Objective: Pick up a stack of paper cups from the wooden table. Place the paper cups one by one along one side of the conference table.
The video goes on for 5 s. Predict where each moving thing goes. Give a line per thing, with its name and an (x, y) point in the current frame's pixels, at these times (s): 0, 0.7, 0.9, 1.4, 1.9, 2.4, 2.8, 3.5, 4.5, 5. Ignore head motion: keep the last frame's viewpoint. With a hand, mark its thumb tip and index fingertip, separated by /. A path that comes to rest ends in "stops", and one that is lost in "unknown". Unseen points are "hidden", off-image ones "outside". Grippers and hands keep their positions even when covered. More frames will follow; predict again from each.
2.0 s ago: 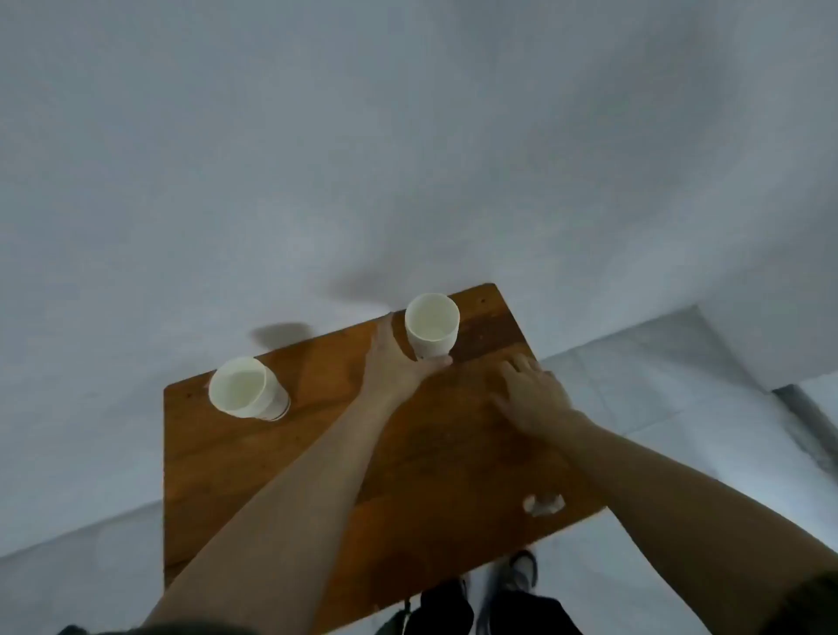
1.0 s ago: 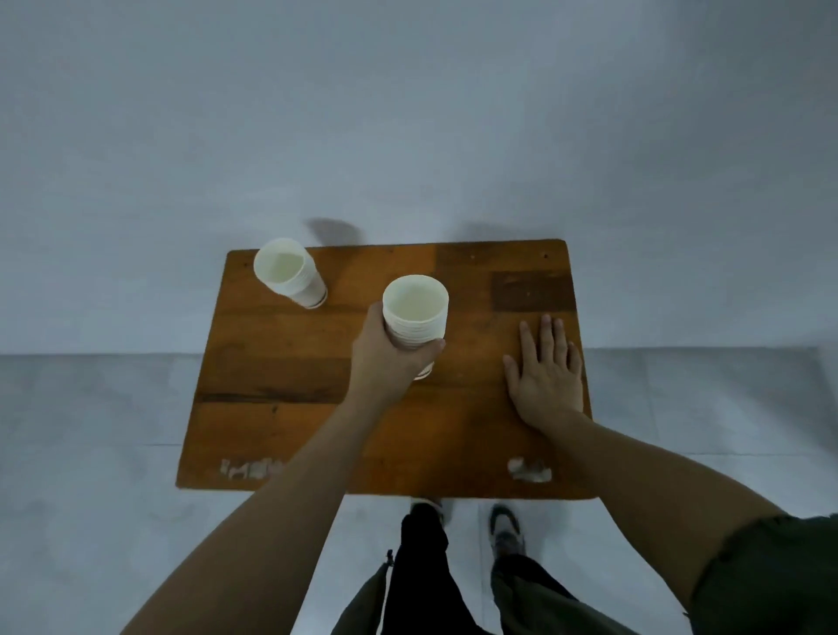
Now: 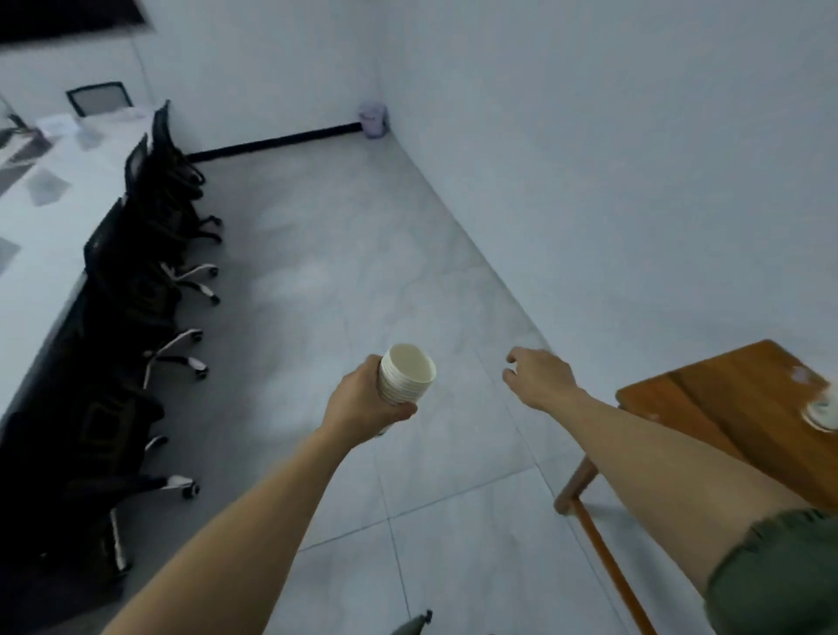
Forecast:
stack of white paper cups: (402, 378) (68, 393) outside outside outside outside outside outside outside outside
left hand: (415, 408)/(391, 372) (97, 404)/(56, 396) (35, 405)/outside outside outside outside outside outside outside (15, 220)/outside
right hand: (507, 367)/(511, 357) (175, 329)/(181, 332) (97, 331)/(104, 334) outside outside outside outside outside outside (25, 198)/(29, 202)

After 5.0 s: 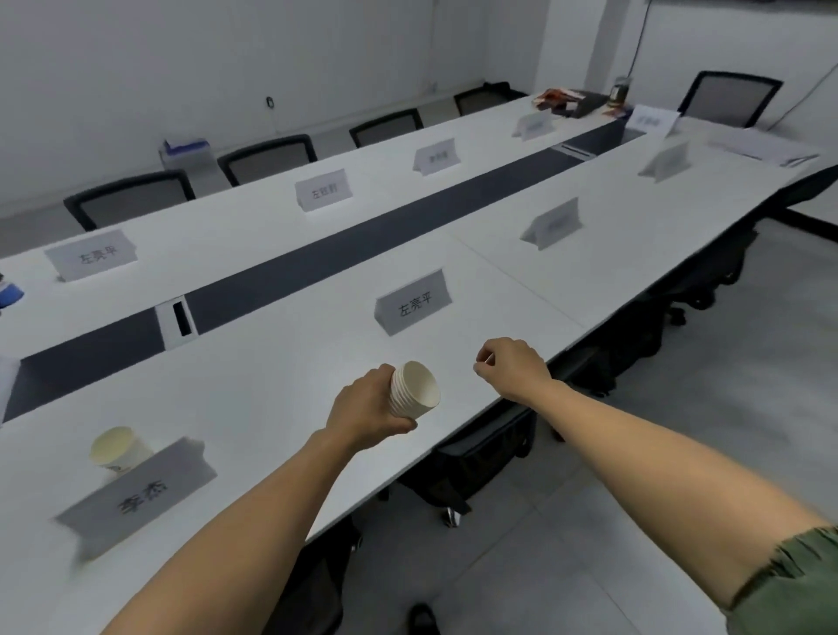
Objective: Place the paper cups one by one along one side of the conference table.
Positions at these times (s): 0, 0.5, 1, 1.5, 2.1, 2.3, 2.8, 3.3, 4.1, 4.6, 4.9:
stack of white paper cups: (410, 391) (472, 298) (471, 252) (425, 264) (397, 297) (400, 294) (481, 244) (632, 213) (619, 171) (573, 191) (564, 208)
single white paper cup: hidden hidden hidden (424, 260) (403, 277) stops
single white paper cup: hidden hidden hidden hidden hidden hidden hidden hidden hidden (557, 171) (543, 200)
left hand: (414, 423)/(399, 382) (478, 323)/(465, 290) (486, 269)/(463, 246) (444, 274)/(419, 264) (410, 304)/(389, 295) (413, 302)/(393, 294) (494, 259)/(473, 245) (643, 232)/(622, 208) (631, 183)/(611, 166) (588, 197)/(564, 190) (578, 213)/(554, 209)
right hand: (478, 364)/(480, 366) (499, 276)/(502, 280) (478, 248)/(480, 245) (436, 244)/(433, 245) (414, 263)/(413, 265) (413, 260)/(418, 262) (492, 228)/(496, 232) (642, 205)/(644, 207) (626, 169)/(625, 167) (569, 157)/(567, 158) (553, 187)/(551, 187)

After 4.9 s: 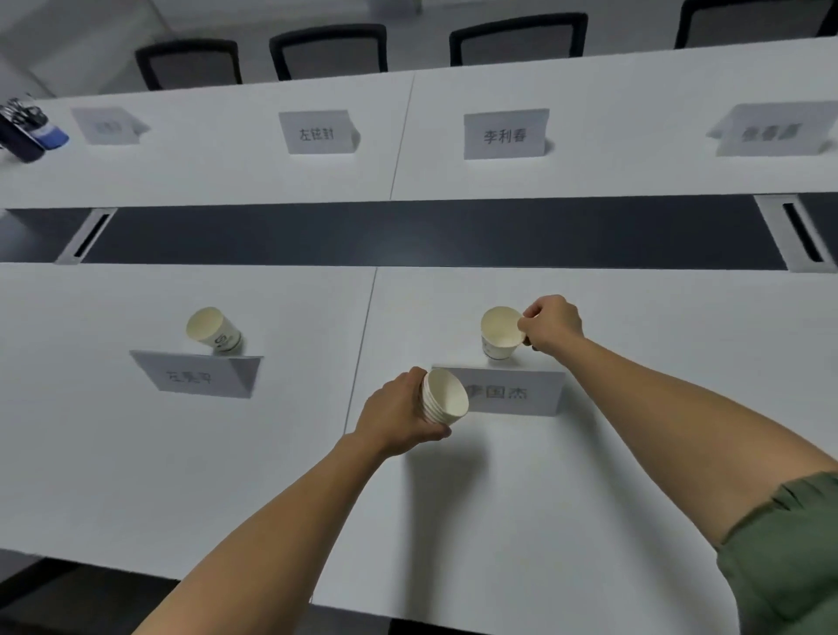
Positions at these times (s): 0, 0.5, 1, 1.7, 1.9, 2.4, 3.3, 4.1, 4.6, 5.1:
stack of white paper cups: (441, 398) (446, 393) (595, 475) outside outside outside outside outside outside outside
left hand: (448, 430)/(431, 386) (455, 428)/(439, 379) (585, 529)/(587, 446) outside outside outside outside outside outside outside
right hand: (527, 324)/(524, 322) (533, 323)/(540, 327) (731, 464)/(737, 471) outside outside outside outside outside outside outside

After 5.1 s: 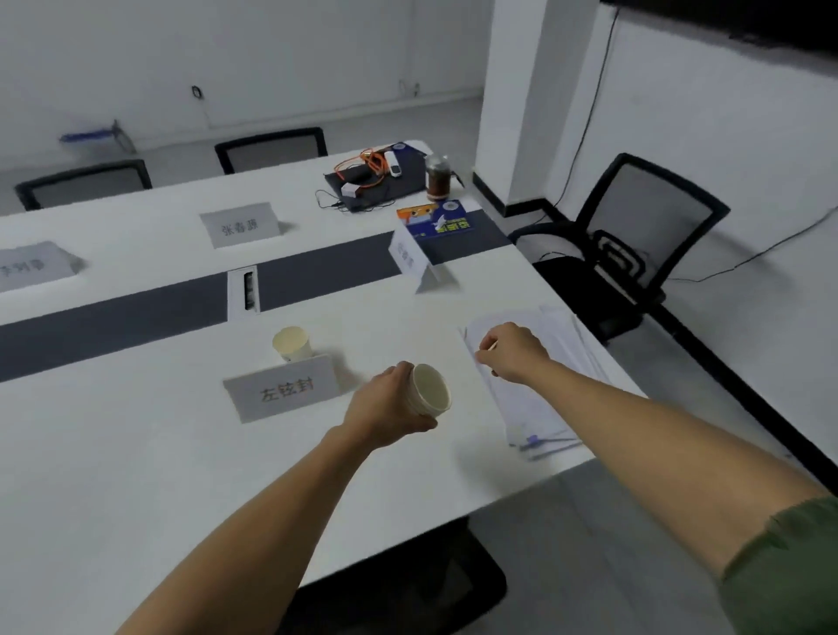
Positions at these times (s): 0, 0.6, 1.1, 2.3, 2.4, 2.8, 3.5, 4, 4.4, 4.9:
stack of white paper cups: (424, 391) (690, 387) (691, 273) (523, 256) (513, 265) (469, 286) (428, 295) (420, 307) (441, 310) (640, 465)
single white paper cup: hidden hidden hidden hidden hidden hidden (409, 241) (390, 250) (412, 231) (492, 221)
left hand: (436, 422)/(417, 374) (704, 420)/(682, 368) (705, 297)/(681, 260) (547, 263)/(508, 259) (537, 269)/(498, 267) (494, 287)/(454, 289) (449, 292)/(419, 300) (441, 303)/(411, 313) (463, 306)/(433, 316) (657, 449)/(623, 472)
right hand: (477, 353)/(484, 356) (758, 379)/(762, 384) (744, 262)/(747, 267) (513, 224)/(513, 225) (499, 231)/(497, 233) (455, 279)/(453, 278) (395, 248)/(393, 252) (391, 249)/(388, 248) (393, 234)/(390, 233) (504, 361)/(497, 362)

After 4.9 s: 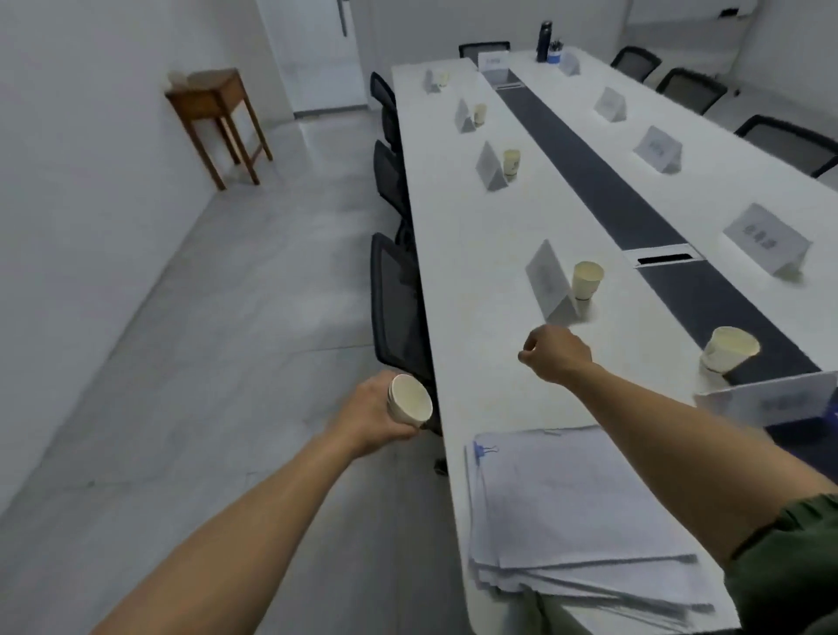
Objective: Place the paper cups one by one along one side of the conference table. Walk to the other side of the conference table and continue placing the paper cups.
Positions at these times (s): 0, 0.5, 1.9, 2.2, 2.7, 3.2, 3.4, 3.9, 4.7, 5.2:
stack of white paper cups: (407, 402) (178, 414) (183, 151) (199, 117) (216, 89) (250, 68) (259, 57) (278, 46) (338, 22) (375, 16)
left hand: (417, 430)/(407, 386) (195, 437)/(172, 402) (188, 158)/(180, 147) (204, 124)/(197, 116) (219, 95)/(214, 87) (253, 73)/(249, 67) (262, 62)/(259, 56) (280, 49)/(278, 44) (338, 25)/(339, 21) (374, 18)/(377, 14)
right hand: (525, 356)/(529, 359) (303, 342)/(310, 347) (242, 145)/(247, 147) (253, 113)/(258, 115) (260, 88)/(264, 90) (287, 70)/(291, 72) (296, 57)/(300, 59) (307, 46)/(311, 48) (361, 26)/(365, 28) (394, 22)/(397, 24)

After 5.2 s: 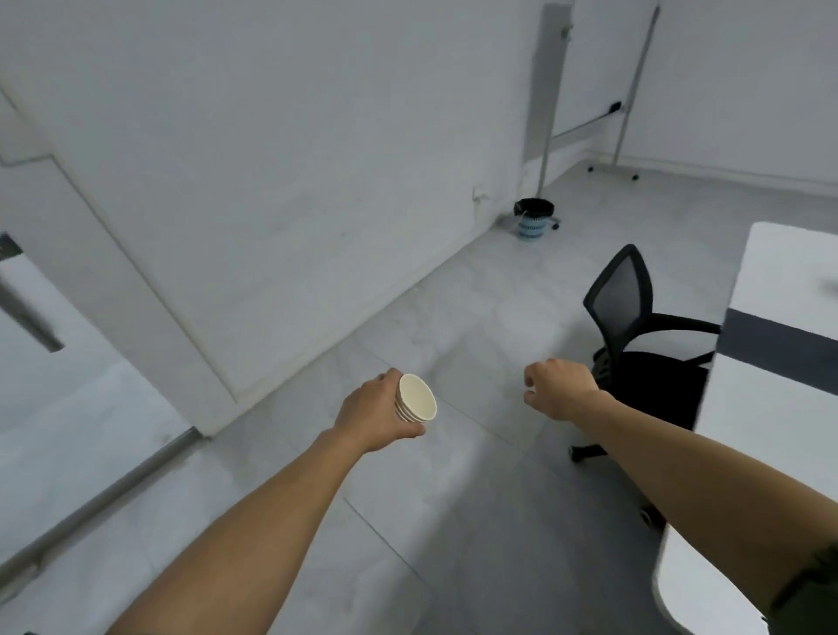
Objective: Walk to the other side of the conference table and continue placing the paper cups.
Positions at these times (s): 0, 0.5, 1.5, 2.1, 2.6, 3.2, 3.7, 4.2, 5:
stack of white paper cups: (414, 399) (513, 293) (711, 220) outside outside outside outside outside (615, 169)
left hand: (427, 426)/(404, 383) (516, 310)/(510, 283) (703, 232)/(715, 216) outside outside outside outside outside (611, 181)/(624, 164)
right hand: (529, 390)/(533, 386) (596, 312)/(605, 316) (772, 258)/(782, 266) outside outside outside outside outside (688, 184)/(690, 192)

